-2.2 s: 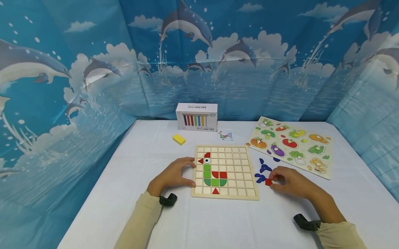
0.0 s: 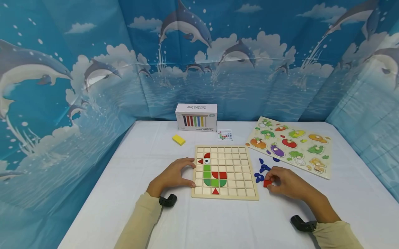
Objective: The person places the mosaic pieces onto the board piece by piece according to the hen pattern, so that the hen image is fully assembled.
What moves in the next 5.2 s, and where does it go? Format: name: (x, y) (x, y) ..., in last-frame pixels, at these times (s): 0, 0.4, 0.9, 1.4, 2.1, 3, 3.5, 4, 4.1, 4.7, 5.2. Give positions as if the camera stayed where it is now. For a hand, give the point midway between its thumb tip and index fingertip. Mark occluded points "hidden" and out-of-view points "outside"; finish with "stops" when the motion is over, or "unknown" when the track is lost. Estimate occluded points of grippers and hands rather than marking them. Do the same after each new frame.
red quarter-circle mosaic piece: (267, 183) (265, 182) (252, 175) (233, 172) (230, 174) stops
right hand: (273, 185) (271, 184) (257, 178) (239, 175) (235, 175) (235, 174) (239, 169) (282, 162) (282, 163) (276, 163) (277, 165)

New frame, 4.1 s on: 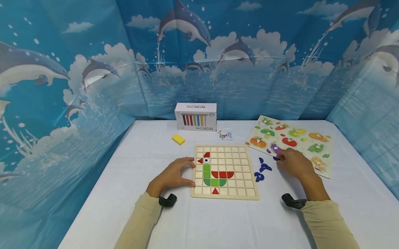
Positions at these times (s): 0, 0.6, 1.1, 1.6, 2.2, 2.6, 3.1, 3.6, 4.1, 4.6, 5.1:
blue half-round mosaic piece: (276, 158) (270, 160) (270, 162) (255, 162) (232, 166) (230, 169) stops
blue half-round mosaic piece: (261, 160) (261, 160) (261, 160) (261, 160) (261, 160) (261, 160) (261, 160) (264, 160) (267, 159) stops
right hand: (282, 162) (276, 163) (277, 164) (262, 164) (239, 168) (238, 169) (237, 169) (242, 164) (266, 164) (274, 157) (275, 160)

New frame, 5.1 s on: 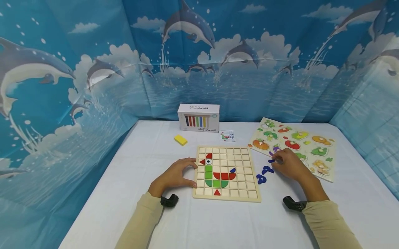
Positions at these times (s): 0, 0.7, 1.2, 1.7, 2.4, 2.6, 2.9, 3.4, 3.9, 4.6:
blue half-round mosaic piece: (271, 161) (268, 162) (253, 161) (240, 163) stops
right hand: (277, 162) (275, 164) (259, 163) (246, 164) (246, 163) (246, 164) (246, 163) (247, 160) (270, 165) (276, 171)

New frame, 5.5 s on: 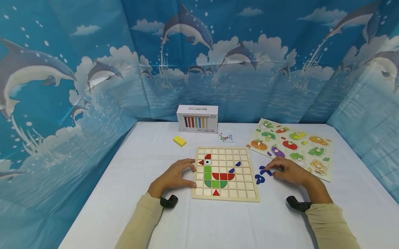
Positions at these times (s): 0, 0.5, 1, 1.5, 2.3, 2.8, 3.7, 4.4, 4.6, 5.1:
blue half-round mosaic piece: (269, 172) (267, 173) (267, 173) (267, 173) (245, 168) (239, 170) stops
right hand: (275, 172) (272, 174) (274, 172) (274, 173) (252, 169) (246, 171) (246, 169) (246, 162) (251, 160) (268, 168)

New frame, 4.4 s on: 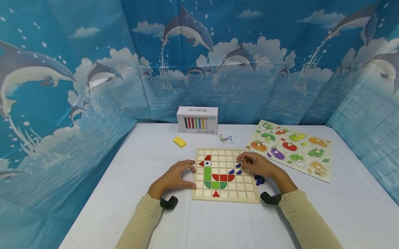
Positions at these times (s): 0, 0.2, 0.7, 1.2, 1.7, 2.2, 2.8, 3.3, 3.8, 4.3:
blue half-round mosaic piece: (262, 169) (262, 169) (262, 169) (262, 169) (262, 165) (261, 164) (260, 163) (259, 163) (243, 176) (240, 179)
right hand: (246, 163) (251, 161) (268, 169) (268, 168) (271, 164) (269, 167) (267, 164) (266, 164) (249, 177) (246, 180)

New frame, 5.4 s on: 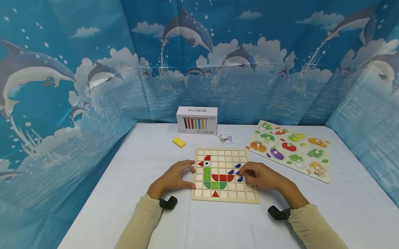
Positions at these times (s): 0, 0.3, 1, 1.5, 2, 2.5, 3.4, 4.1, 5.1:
blue half-round mosaic piece: hidden hidden (263, 173) (264, 170) (260, 168) (248, 164) (244, 165) stops
right hand: (249, 177) (262, 173) (268, 174) (271, 173) (266, 171) (255, 166) (251, 166) (266, 179) (270, 179)

